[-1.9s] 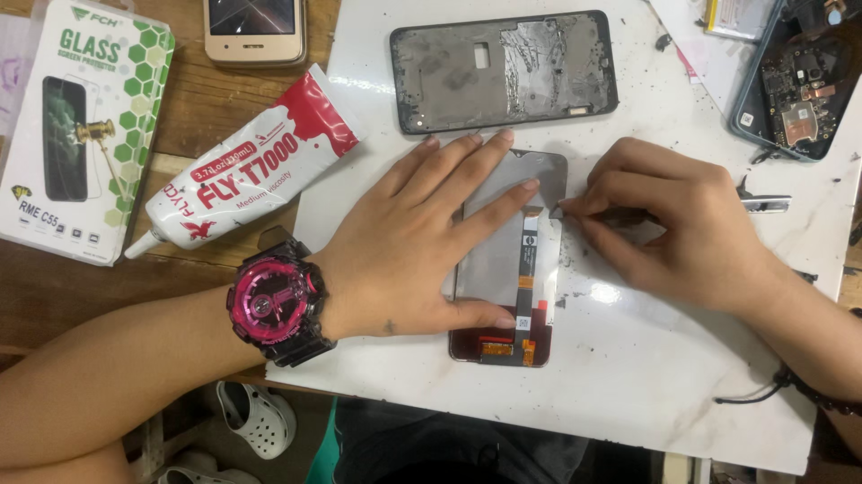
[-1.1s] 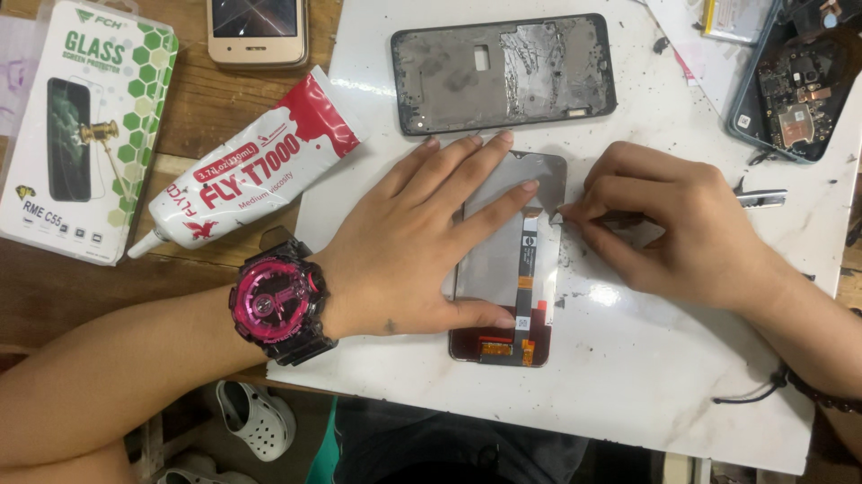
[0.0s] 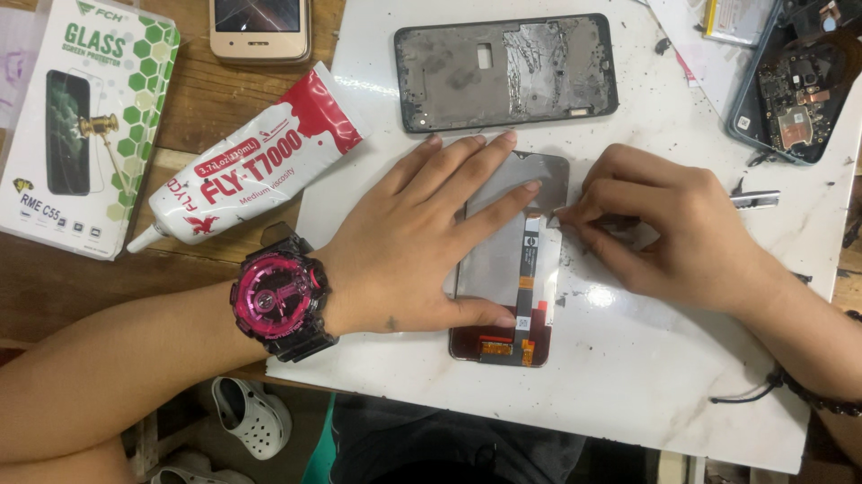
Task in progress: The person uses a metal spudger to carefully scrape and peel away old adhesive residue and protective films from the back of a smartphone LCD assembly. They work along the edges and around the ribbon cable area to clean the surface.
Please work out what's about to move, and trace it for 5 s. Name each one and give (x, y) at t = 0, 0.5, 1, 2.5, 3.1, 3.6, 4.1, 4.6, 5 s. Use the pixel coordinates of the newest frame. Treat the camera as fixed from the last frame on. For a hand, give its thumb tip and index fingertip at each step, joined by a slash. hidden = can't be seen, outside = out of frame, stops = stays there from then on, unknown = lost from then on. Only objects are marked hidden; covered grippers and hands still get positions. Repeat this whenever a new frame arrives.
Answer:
metal spudger: (667, 210) (669, 210) (669, 209) (668, 205) (678, 203) (689, 213) (690, 219) (680, 221) (700, 210)
right hand: (585, 233)/(584, 222) (593, 227)/(587, 218) (591, 225)/(590, 214) (587, 227)/(587, 221) (578, 238)/(578, 224) (562, 233)/(583, 234) (553, 239)/(577, 234) (565, 260)/(584, 250) (591, 226)/(596, 215)

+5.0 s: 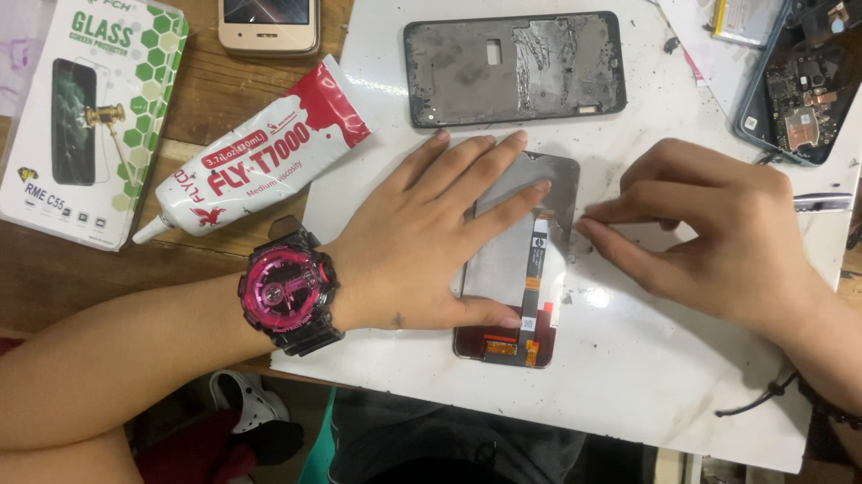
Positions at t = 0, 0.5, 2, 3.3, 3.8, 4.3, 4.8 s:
metal spudger: (711, 214) (687, 224) (740, 205) (680, 225) (722, 217) (700, 203) (698, 204)
right hand: (601, 227)/(606, 216) (570, 237)/(579, 224) (637, 239)/(652, 239) (563, 240)/(578, 230) (619, 216)/(631, 223) (609, 185)/(611, 169) (608, 185)/(608, 175)

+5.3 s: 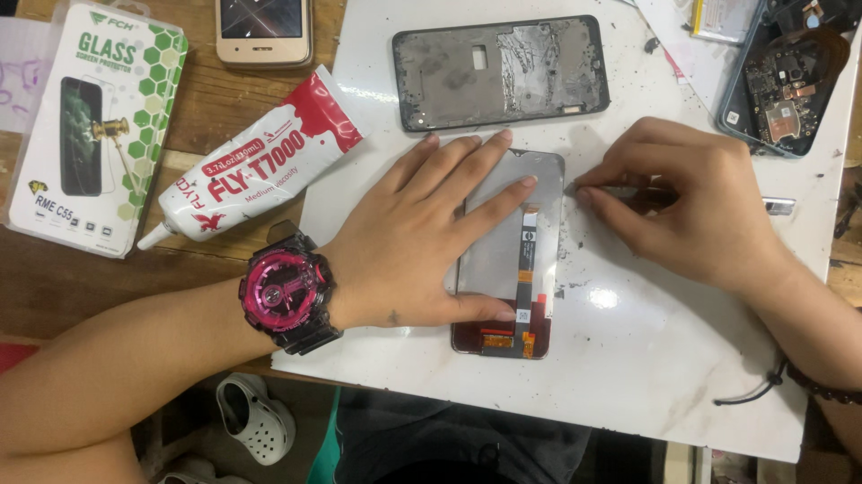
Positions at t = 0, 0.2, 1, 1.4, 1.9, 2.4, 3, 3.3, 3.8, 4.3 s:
metal spudger: (680, 199) (677, 201) (679, 210) (703, 202) (688, 206) (675, 204) (691, 206) (674, 191) (683, 191) (677, 197)
left hand: (509, 318)/(534, 178) (509, 318)/(530, 179) (507, 318)/(532, 179) (501, 315)/(521, 179) (495, 311)/(518, 180) (483, 246)/(484, 131) (489, 242)/(481, 129) (491, 267)/(498, 151) (489, 314)/(529, 220) (485, 305)/(518, 207)
right hand: (593, 192)/(596, 185) (595, 189)/(594, 182) (590, 219)/(588, 211) (597, 207)/(625, 197) (587, 204)/(614, 193) (590, 213)/(595, 189) (601, 202)/(606, 191) (591, 201)/(592, 183) (603, 186)/(597, 167) (584, 192)/(581, 170)

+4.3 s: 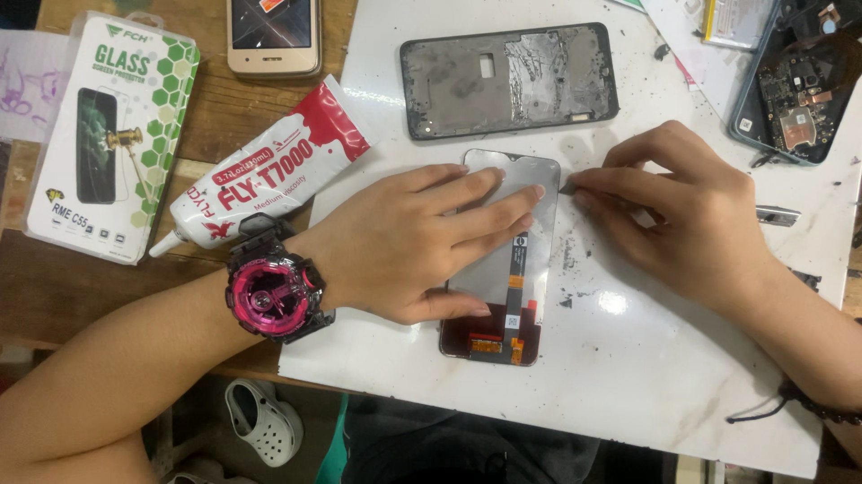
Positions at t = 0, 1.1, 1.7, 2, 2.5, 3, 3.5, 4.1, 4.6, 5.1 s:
metal spudger: (677, 203) (673, 218) (673, 220) (671, 223) (669, 225) (667, 223) (670, 226) (669, 230) (683, 238) (682, 241)
right hand: (583, 197)/(579, 175) (580, 215)/(576, 194) (585, 220)/(579, 204) (582, 221)/(580, 208) (580, 223)/(580, 212) (580, 229)/(574, 215) (580, 219)/(579, 206) (582, 229)/(576, 215) (581, 242)/(574, 228) (580, 245)/(572, 231)

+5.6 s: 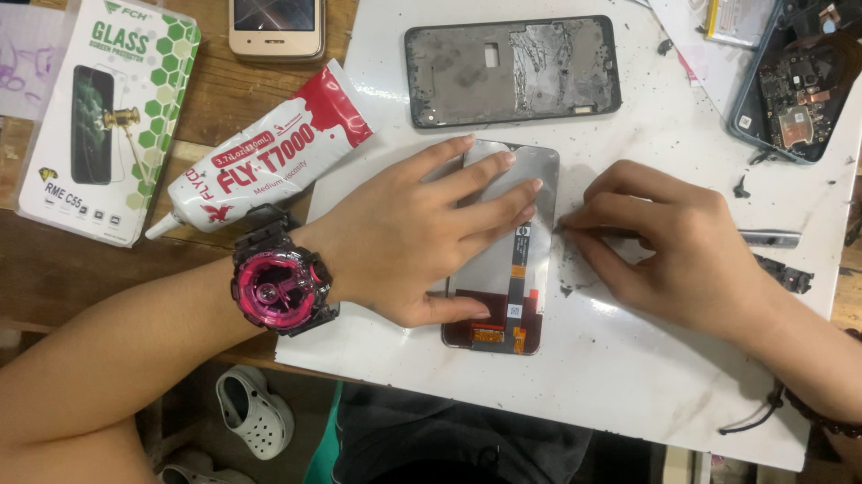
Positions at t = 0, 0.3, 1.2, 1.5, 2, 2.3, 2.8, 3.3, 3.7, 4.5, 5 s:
left hand: (487, 312)/(506, 208) (486, 311)/(506, 208) (481, 314)/(541, 231) (481, 312)/(540, 230) (480, 311)/(538, 229) (480, 308)/(539, 229) (480, 308)/(535, 229) stops
right hand: (582, 239)/(570, 225) (582, 236)/(572, 219) (578, 229)/(570, 212) (573, 238)/(572, 224) (572, 235)/(573, 224) (576, 233)/(577, 222) (572, 235)/(579, 223) (572, 248)/(575, 234) (572, 237)/(576, 225) (573, 265)/(563, 254) (574, 265)/(567, 257)

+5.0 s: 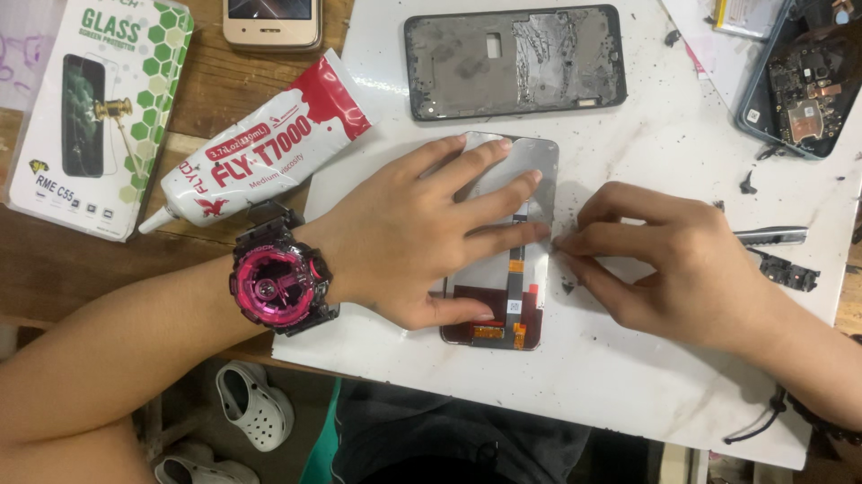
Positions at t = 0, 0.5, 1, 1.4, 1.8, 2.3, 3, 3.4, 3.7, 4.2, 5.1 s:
metal spudger: (679, 241) (678, 246) (682, 269) (680, 287) (671, 280) (667, 278) (668, 283) (667, 284) (665, 270) (659, 262) (663, 269)
left hand: (492, 317)/(536, 225) (490, 318)/(532, 226) (492, 319)/(536, 225) (491, 308)/(538, 219) (488, 303)/(538, 215) (484, 301)/(533, 216) (491, 303)/(538, 213) (488, 302)/(533, 214) (495, 312)/(532, 208) (492, 333)/(527, 208) (491, 335)/(529, 210)
right hand: (579, 260)/(571, 252) (573, 262)/(567, 252) (572, 297)/(567, 285) (573, 299)/(575, 288) (573, 285)/(571, 280) (569, 277)/(572, 266) (570, 289)/(574, 278) (570, 273)/(579, 249) (567, 259)/(577, 247) (568, 255)/(574, 237) (566, 275)/(570, 262)

